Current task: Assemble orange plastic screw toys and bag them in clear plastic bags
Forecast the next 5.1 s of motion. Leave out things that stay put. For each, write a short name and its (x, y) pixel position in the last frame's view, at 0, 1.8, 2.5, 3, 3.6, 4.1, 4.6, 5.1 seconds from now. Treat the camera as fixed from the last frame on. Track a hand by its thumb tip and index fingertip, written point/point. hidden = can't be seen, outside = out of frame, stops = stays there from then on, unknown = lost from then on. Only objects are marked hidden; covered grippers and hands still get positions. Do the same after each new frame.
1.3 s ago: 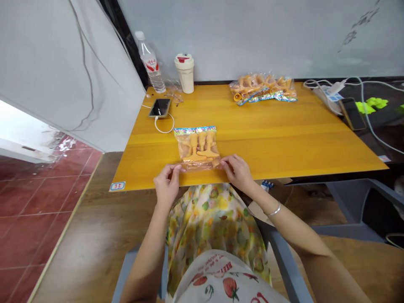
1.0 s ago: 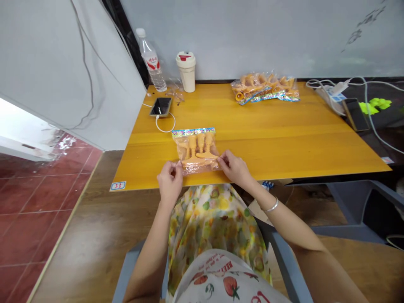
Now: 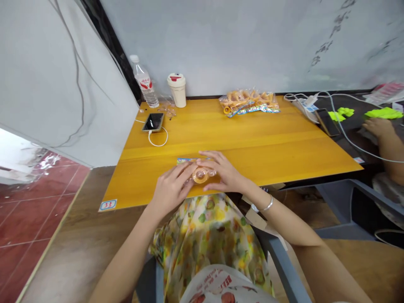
clear bag of orange toys: (199, 172) (199, 107) stops
clear bag of orange toys: (235, 104) (228, 104) (219, 104) stops
clear bag of orange toys: (249, 101) (249, 101) (243, 103) (240, 104) stops
left hand: (190, 179)/(199, 163) (202, 133)/(201, 133) (202, 132)/(201, 133) (201, 132)/(201, 133) (199, 131)/(199, 131) (206, 143)/(209, 138) stops
right hand: (202, 190)/(197, 165) (227, 99)/(232, 97) unknown

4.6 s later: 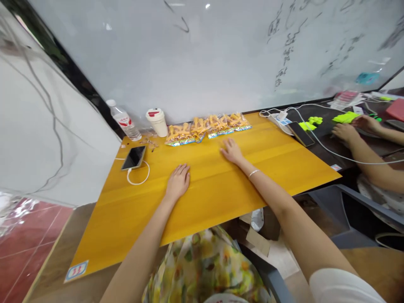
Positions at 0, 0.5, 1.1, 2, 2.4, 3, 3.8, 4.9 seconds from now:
clear bag with blue header: (239, 122) (237, 122) (245, 125) (190, 162) (191, 163) (193, 163) (189, 164) (193, 169)
left hand: (188, 174)/(189, 167) (189, 173)/(189, 167) (189, 172)/(189, 166) (170, 164)/(165, 159) unknown
right hand: (221, 150)/(224, 141) (248, 127)/(250, 121) (256, 133)/(255, 131) (180, 182)/(182, 179) (217, 150)/(217, 150) (212, 151)/(213, 151) (194, 167)/(192, 154) (191, 185)/(186, 169)

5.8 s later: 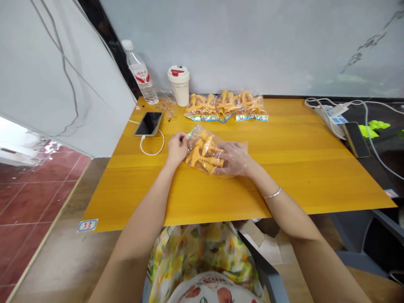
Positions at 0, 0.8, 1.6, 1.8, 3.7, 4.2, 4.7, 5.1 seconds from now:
clear bag with blue header: (213, 151) (203, 144) (203, 143) (203, 143) (209, 134) (277, 97) (288, 122) (285, 120)
left hand: (186, 138)/(187, 140) (174, 133)/(175, 135) (176, 133)/(176, 135) (176, 133)/(177, 135) (172, 132)/(174, 130) (173, 128)/(165, 123) unknown
right hand: (212, 171)/(210, 153) (213, 158)/(213, 146) (209, 160)/(200, 157) (206, 160)/(201, 159) (240, 136)/(221, 134) (262, 124)/(266, 124) (286, 128)/(278, 125) (242, 134)/(241, 128)

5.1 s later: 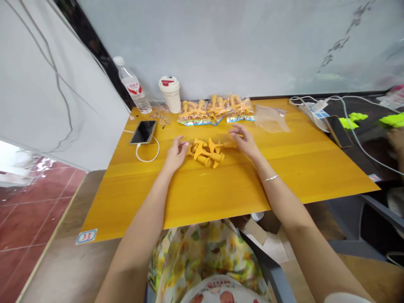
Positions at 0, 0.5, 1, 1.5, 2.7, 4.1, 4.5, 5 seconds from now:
orange plastic screw toy: hidden (200, 143) (197, 134) stops
orange plastic screw toy: (222, 146) (215, 143) (206, 145) (205, 144) (201, 144) (195, 146) (198, 144) (198, 144)
orange plastic screw toy: (211, 155) (211, 155) (211, 155) (211, 155) (211, 155) (200, 155) stops
left hand: (188, 144)/(185, 137) (191, 145)/(192, 143) (184, 142)/(182, 141) (182, 139)/(181, 138) (186, 142)/(186, 141) stops
right hand: (233, 135)/(231, 129) (221, 142)/(219, 141) (202, 134)/(200, 132) (203, 146)/(199, 136) (212, 146)/(209, 139) (198, 151)/(196, 149) (199, 166)/(195, 158) (208, 149)/(207, 141)

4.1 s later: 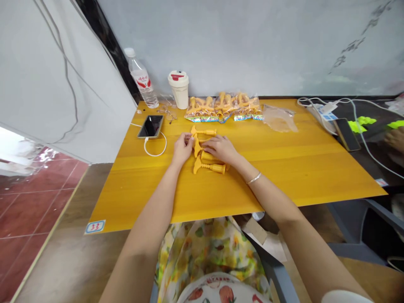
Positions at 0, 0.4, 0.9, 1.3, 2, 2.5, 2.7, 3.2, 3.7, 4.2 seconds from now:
orange plastic screw toy: (203, 132) (203, 132) (203, 132) (203, 132) (203, 132) (203, 132) (203, 132) (203, 132) (209, 133) (234, 145)
orange plastic screw toy: (203, 143) (206, 141) (207, 141) (207, 140) (207, 140) (207, 140) (207, 140) (205, 140) (207, 141) (227, 144)
orange plastic screw toy: (209, 151) (207, 150) (207, 150) (210, 149) (207, 148) (207, 148) (205, 149) (209, 149) (212, 152) (220, 145)
orange plastic screw toy: (212, 157) (210, 159) (219, 150) (230, 152) (205, 160) (206, 159) (206, 159) (209, 160) (207, 159) (212, 146)
orange plastic screw toy: (209, 167) (209, 167) (209, 167) (209, 167) (209, 167) (206, 175) (211, 176) (211, 176) (197, 168) (204, 146)
left hand: (192, 138)/(192, 136) (192, 138)/(192, 136) (192, 138)/(192, 136) (202, 148)/(197, 135) (192, 139)/(194, 134) unknown
right hand: (205, 148)/(204, 146) (206, 163)/(202, 155) (217, 147)/(217, 139) (226, 140)/(230, 139) (211, 157)/(210, 157) (207, 178)/(203, 175) (209, 159)/(205, 151) (216, 131)/(213, 125) (212, 142)/(214, 142) (216, 162)/(219, 156)

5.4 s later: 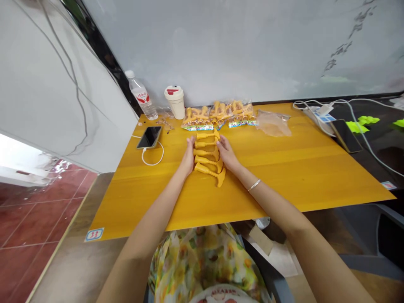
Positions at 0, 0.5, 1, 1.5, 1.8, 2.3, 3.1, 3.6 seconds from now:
left hand: (186, 138)/(197, 135) (181, 141)/(192, 136) (178, 139)/(188, 134) unknown
right hand: (216, 139)/(217, 133) (222, 139)/(223, 135) (223, 138)/(223, 134) (216, 135)/(217, 131) (220, 136)/(219, 132) (224, 140)/(224, 136) (205, 168)/(201, 164) (212, 155)/(210, 152)

